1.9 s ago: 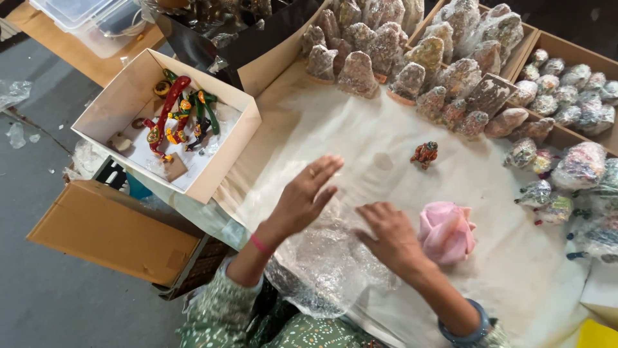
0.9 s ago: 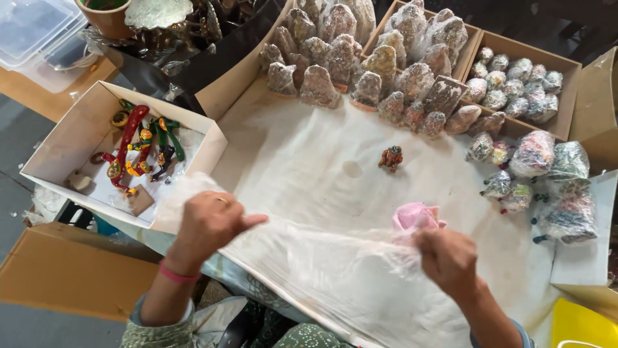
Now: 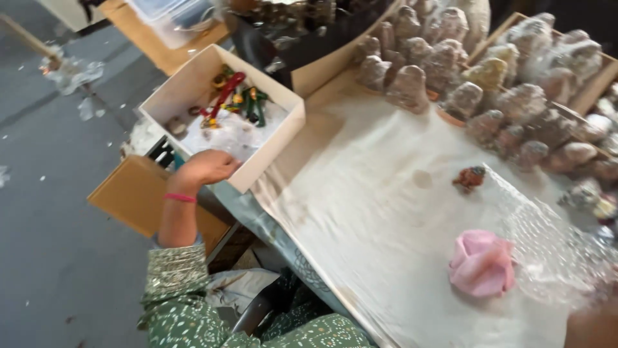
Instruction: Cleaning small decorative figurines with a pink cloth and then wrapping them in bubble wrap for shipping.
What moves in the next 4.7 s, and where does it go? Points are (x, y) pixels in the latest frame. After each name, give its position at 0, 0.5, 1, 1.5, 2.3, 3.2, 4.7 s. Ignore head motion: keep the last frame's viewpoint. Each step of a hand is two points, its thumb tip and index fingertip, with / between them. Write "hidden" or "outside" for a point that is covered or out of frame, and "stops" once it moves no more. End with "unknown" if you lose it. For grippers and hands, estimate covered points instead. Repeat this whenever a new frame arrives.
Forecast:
small bubble wrap piece: (555, 271) (487, 297) (515, 329) (440, 267) (421, 284) hidden (464, 238)
long bubble wrap sheet: (531, 232) (495, 261) (499, 293) (400, 234) (371, 224) (337, 193) (355, 179)
crumpled whitish bubble wrap scrap: (228, 138) (240, 144) stops
left hand: (238, 164)/(228, 169) (403, 245)/(417, 176) (440, 251)/(449, 238) (386, 204)/(376, 201) (418, 222)/(393, 225) (345, 153)/(332, 162) (447, 219)/(431, 228)
right hand: (594, 256)/(587, 258) (531, 256)/(514, 263) (561, 284)/(538, 287) (452, 241)/(463, 225) (397, 242)/(404, 244) outside (499, 244)/(498, 245)

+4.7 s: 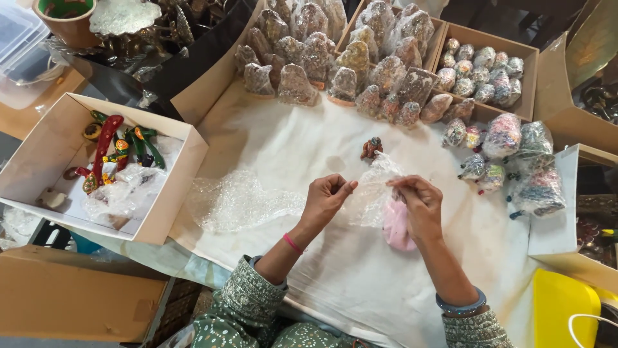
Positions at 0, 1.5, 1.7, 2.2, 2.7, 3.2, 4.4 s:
small bubble wrap piece: (375, 191) (380, 155) (378, 151) (365, 149) (372, 148) (373, 154) (376, 157)
left hand: (355, 181)/(347, 195) (365, 151)/(370, 139) (364, 152)/(369, 138) (339, 135)/(339, 128) (356, 153)/(362, 138) (358, 158)/(365, 146) (368, 159)/(367, 154)
right hand: (401, 184)/(401, 185) (417, 154)/(419, 129) (388, 148)/(391, 131) (380, 152)/(380, 137) (379, 153)/(379, 140) (381, 154)/(378, 142) (388, 157)/(381, 139)

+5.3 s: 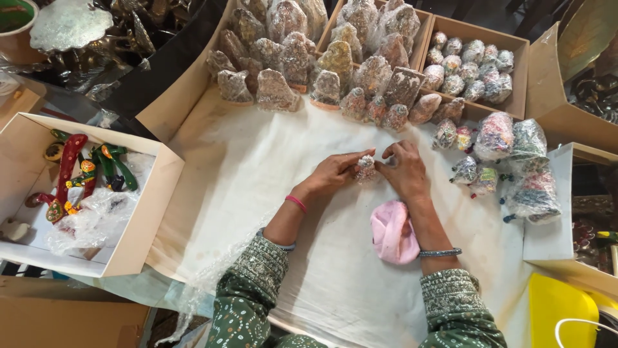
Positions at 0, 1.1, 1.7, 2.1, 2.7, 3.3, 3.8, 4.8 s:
small orange painted figurine: (365, 169) (366, 165) (368, 167) (369, 161) (391, 160) (379, 165) (378, 166) (375, 169)
small bubble wrap piece: (365, 169) (366, 165) (368, 167) (369, 161) (391, 159) (379, 164) (378, 165) (375, 169)
left hand: (356, 170)/(372, 151) (362, 163)/(369, 156) (364, 164)/(368, 160) (364, 163)/(367, 158) (371, 175)/(364, 164) (368, 169)/(365, 150) (366, 168)/(370, 167) (367, 161)/(361, 160)
right hand: (376, 164)/(387, 157) (379, 171)/(379, 167) (381, 171)/(384, 167) (363, 171)/(377, 144) (390, 160)/(398, 149) (381, 171)/(384, 154) (379, 173)/(380, 156) (370, 179)/(373, 159)

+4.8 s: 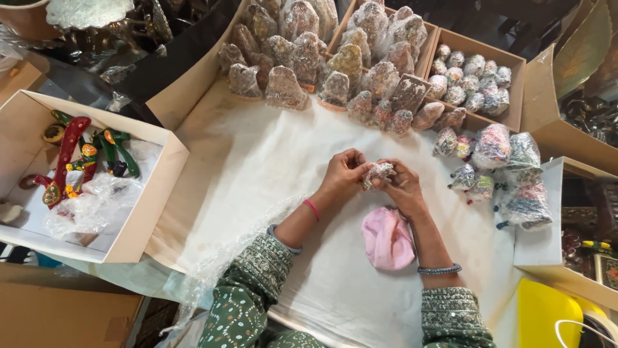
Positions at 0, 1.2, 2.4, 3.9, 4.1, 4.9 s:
small orange painted figurine: (379, 174) (390, 168) (364, 165) (359, 162) (358, 162) (370, 182)
small bubble wrap piece: (379, 174) (390, 167) (365, 163) (360, 161) (359, 161) (370, 182)
left hand: (371, 165)/(365, 165) (372, 173)/(376, 165) (362, 168)/(371, 161) (362, 152)/(364, 157) (362, 153)/(364, 154) (372, 183)/(371, 144)
right hand: (374, 183)/(377, 164) (383, 169)/(395, 157) (390, 171)/(396, 153) (373, 173)/(374, 169) (367, 178)/(368, 175) (380, 177)/(367, 167)

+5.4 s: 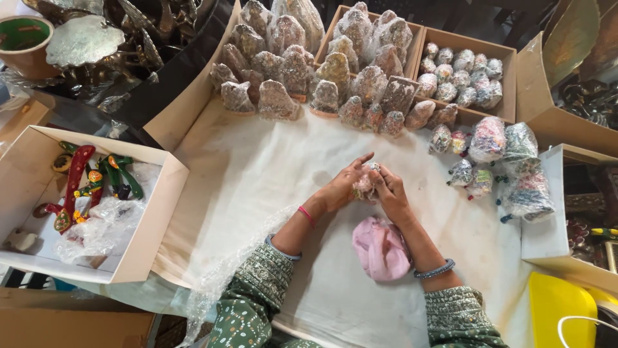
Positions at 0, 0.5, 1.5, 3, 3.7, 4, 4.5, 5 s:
small orange painted figurine: (367, 182) (377, 173) (380, 168) (365, 154) (360, 149) (360, 151) (359, 151) (369, 158)
small bubble wrap piece: (367, 182) (377, 173) (380, 168) (365, 153) (360, 148) (360, 150) (359, 150) (369, 157)
left hand: (368, 170)/(374, 153) (372, 177)/(379, 161) (367, 174)/(367, 172) (361, 162)/(366, 156) (355, 157)/(359, 151) (356, 158)/(360, 151) (356, 157)/(360, 152) (365, 165)/(369, 161)
right hand: (373, 173)/(365, 174) (387, 165)/(380, 165) (386, 161)/(383, 163) (374, 170)/(377, 159) (376, 174)/(379, 157) (374, 170)/(373, 164) (371, 172)/(368, 164) (375, 167)/(380, 163)

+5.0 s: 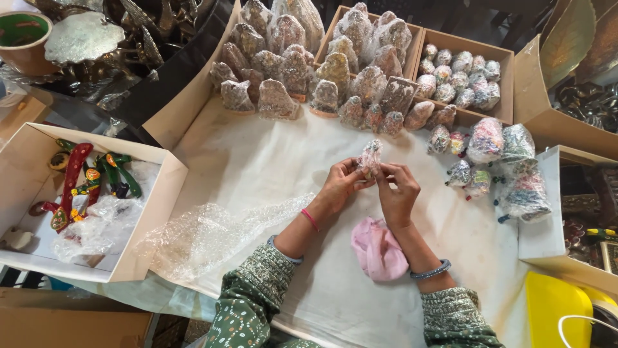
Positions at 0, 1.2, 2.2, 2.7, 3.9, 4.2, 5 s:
right hand: (375, 170)/(380, 166) (370, 173)/(384, 147) (372, 170)/(382, 147) (374, 169)/(385, 148) (374, 171)/(380, 160) (378, 176)/(382, 156) outside

